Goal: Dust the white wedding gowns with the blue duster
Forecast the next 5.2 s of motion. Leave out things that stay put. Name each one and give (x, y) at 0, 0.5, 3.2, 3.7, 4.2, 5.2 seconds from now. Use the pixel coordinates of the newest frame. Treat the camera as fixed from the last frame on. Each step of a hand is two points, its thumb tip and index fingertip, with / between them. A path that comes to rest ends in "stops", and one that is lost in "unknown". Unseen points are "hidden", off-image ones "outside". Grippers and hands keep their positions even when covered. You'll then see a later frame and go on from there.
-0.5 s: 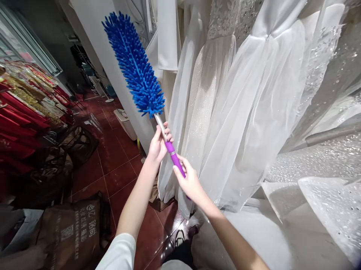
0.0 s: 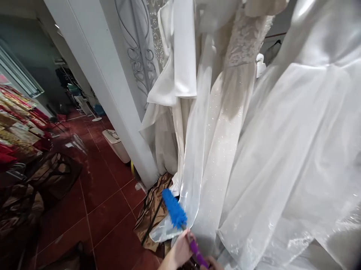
blue duster with purple handle: (179, 220) (151, 151) (187, 265) (271, 266) outside outside
left hand: (190, 228)/(189, 231) (161, 169)/(166, 172) outside outside outside outside
right hand: (197, 263)/(199, 267) (172, 215)/(175, 203) unknown

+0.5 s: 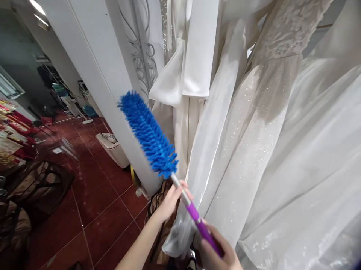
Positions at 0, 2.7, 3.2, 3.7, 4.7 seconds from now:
blue duster with purple handle: (164, 162) outside outside outside outside
left hand: (182, 187)/(186, 188) outside outside outside outside

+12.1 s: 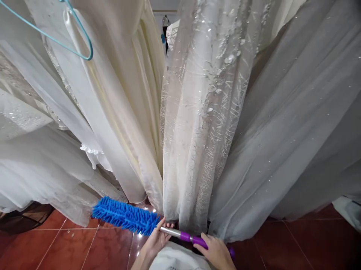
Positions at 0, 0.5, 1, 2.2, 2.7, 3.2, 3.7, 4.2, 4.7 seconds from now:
blue duster with purple handle: (149, 224) (197, 181) (190, 235) (248, 260) (254, 212) (284, 240) (293, 221) (325, 261) (302, 241)
left hand: (166, 215)/(166, 223) (214, 188)/(223, 200) (210, 235)/(216, 237) (311, 267)/(305, 252) (277, 217)/(283, 218) (340, 252)/(344, 253) (315, 224)/(312, 219) outside (319, 239)/(312, 232)
right hand: (196, 242)/(200, 238) (244, 230)/(242, 226) unknown

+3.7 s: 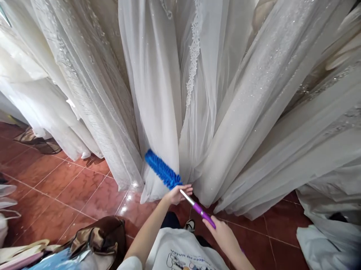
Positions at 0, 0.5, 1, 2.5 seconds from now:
blue duster with purple handle: (174, 182) (157, 198) (180, 202) (227, 189)
left hand: (187, 189)/(190, 187) (178, 200)/(184, 206) (192, 205)/(195, 202) (254, 200)/(258, 205)
right hand: (206, 221)/(208, 221) (207, 235)/(209, 228) unknown

